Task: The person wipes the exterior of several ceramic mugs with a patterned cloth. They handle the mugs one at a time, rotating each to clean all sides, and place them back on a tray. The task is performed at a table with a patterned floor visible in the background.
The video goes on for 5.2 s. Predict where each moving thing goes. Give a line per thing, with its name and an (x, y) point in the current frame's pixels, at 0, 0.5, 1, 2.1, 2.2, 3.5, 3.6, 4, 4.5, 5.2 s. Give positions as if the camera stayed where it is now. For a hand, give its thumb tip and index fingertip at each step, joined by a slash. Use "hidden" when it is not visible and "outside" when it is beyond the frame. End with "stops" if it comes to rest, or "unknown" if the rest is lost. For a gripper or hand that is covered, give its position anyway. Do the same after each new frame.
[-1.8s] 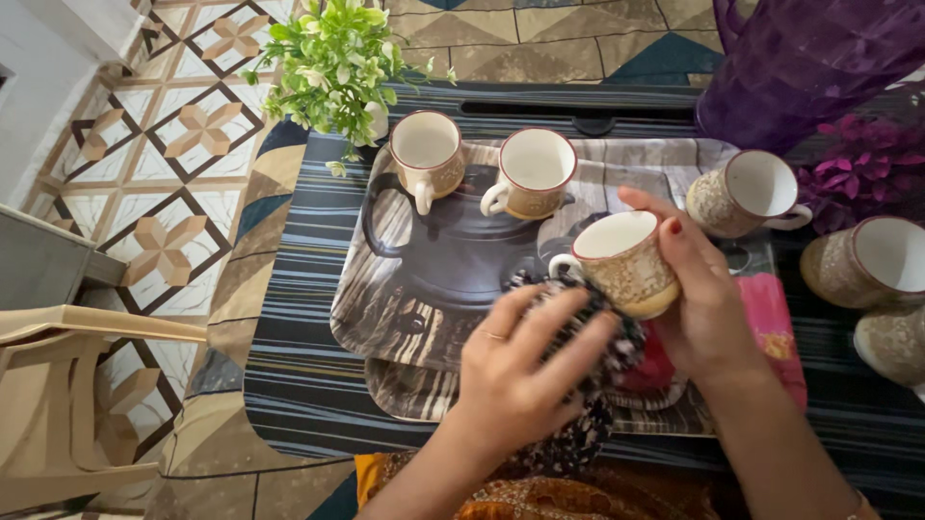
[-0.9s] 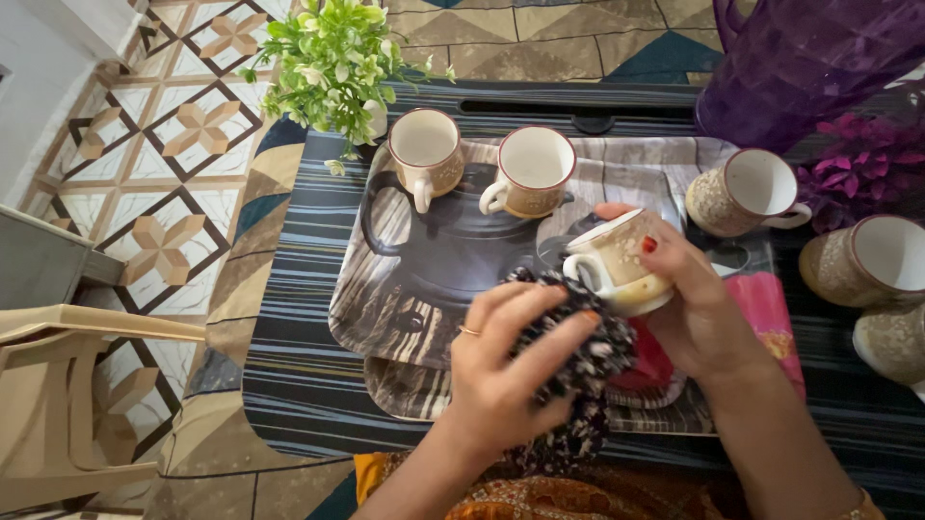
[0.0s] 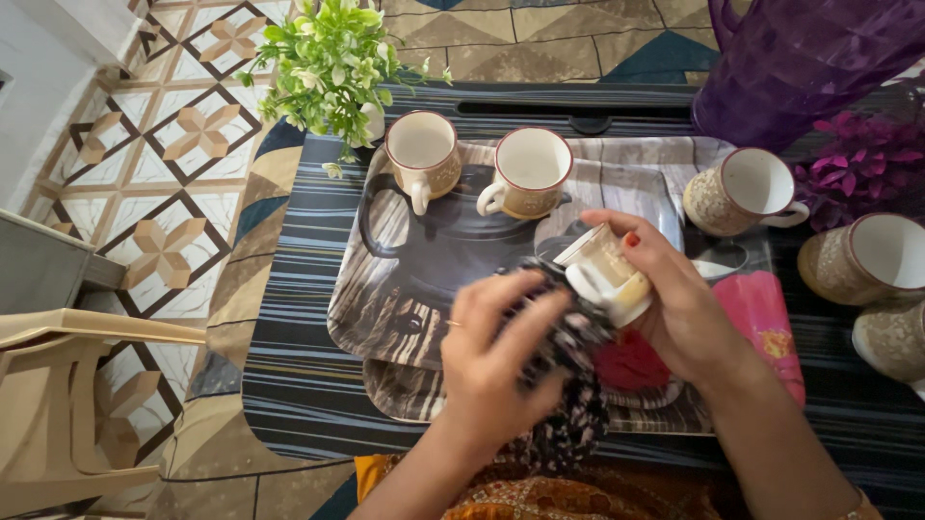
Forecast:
beige patterned ceramic mug: (607, 273) (610, 274) (611, 273) (620, 269) (620, 256) (598, 248) (594, 250) (597, 251) (614, 250) (603, 276)
black floral cloth: (559, 361) (558, 358) (559, 358) (572, 359) (591, 367) (576, 364) (563, 359) (565, 360) (553, 354) (553, 352)
left hand: (554, 358)/(564, 296) (550, 353)/(561, 294) (550, 348)/(558, 287) (569, 356)/(583, 306) (596, 372)/(628, 338) (569, 372)/(591, 306) (555, 353)/(558, 282) (557, 357)/(564, 290) (539, 335)/(539, 271) (539, 328)/(539, 266)
right hand: (634, 241)/(590, 218) (642, 233)/(596, 225) (644, 234)/(599, 232) (657, 238)/(597, 233) (660, 225)/(607, 228) (651, 227)/(613, 222) (644, 231)/(601, 235) (641, 239)/(603, 239) (662, 243)/(627, 223) (651, 251)/(604, 231)

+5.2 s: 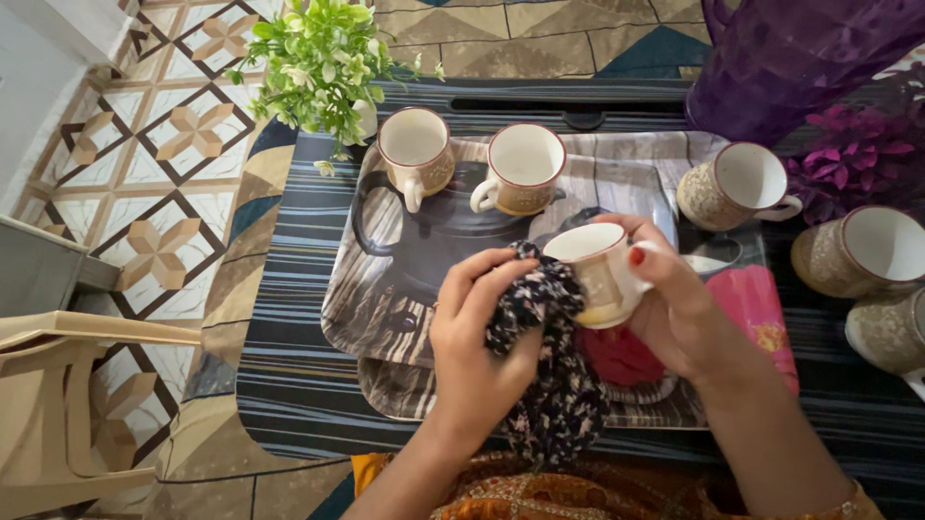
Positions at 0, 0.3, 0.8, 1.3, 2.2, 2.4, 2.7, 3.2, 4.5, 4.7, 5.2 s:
beige patterned ceramic mug: (597, 274) (617, 268) (614, 266) (622, 273) (604, 257) (607, 260) (607, 262) (604, 260) (622, 250) stops
black floral cloth: (546, 351) (570, 362) (574, 366) (569, 363) (578, 365) (573, 363) (578, 366) (578, 365) (558, 354) (575, 365) (568, 362)
left hand: (532, 328)/(531, 265) (560, 368)/(584, 303) (566, 362)/(589, 302) (562, 361)/(577, 296) (564, 378)/(592, 317) (563, 365)/(582, 300) (567, 375)/(590, 313) (569, 375)/(593, 313) (543, 346)/(551, 279) (557, 372)/(581, 305) (552, 367)/(569, 299)
right hand: (644, 249)/(597, 230) (653, 216)/(600, 225) (649, 214)/(591, 220) (649, 215)/(601, 212) (644, 247)/(605, 212) (642, 235)/(591, 216) (643, 234)/(586, 209) (617, 259)/(586, 210) (673, 213)/(608, 223) (681, 214)/(617, 217) (679, 224)/(610, 222)

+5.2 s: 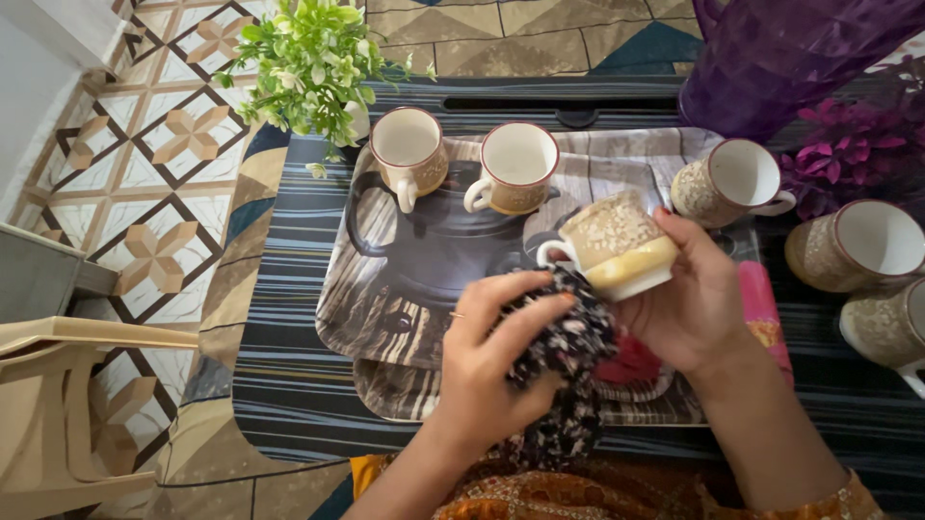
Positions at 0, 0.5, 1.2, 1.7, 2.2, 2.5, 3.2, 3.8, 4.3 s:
beige patterned ceramic mug: (617, 246) (615, 265) (596, 287) (606, 252) (600, 247) (599, 245) (593, 248) stops
black floral cloth: (559, 361) (540, 351) (543, 357) (561, 361) (554, 357) (557, 360) (551, 356) (553, 358) (557, 361)
left hand: (545, 366)/(559, 298) (520, 331)/(516, 269) (531, 340)/(531, 275) (555, 364)/(570, 298) (540, 346)/(544, 281) (548, 357)/(558, 290) (538, 342)/(545, 279) (541, 348)/(551, 285) (545, 356)/(556, 289)
right hand: (670, 221)/(602, 221) (675, 218)/(576, 229) (621, 260)/(574, 239) (655, 221)/(591, 217) (640, 233)/(602, 217) (645, 229)/(600, 217) (624, 250)/(585, 241) (614, 261)/(587, 247) (616, 263)/(587, 252)

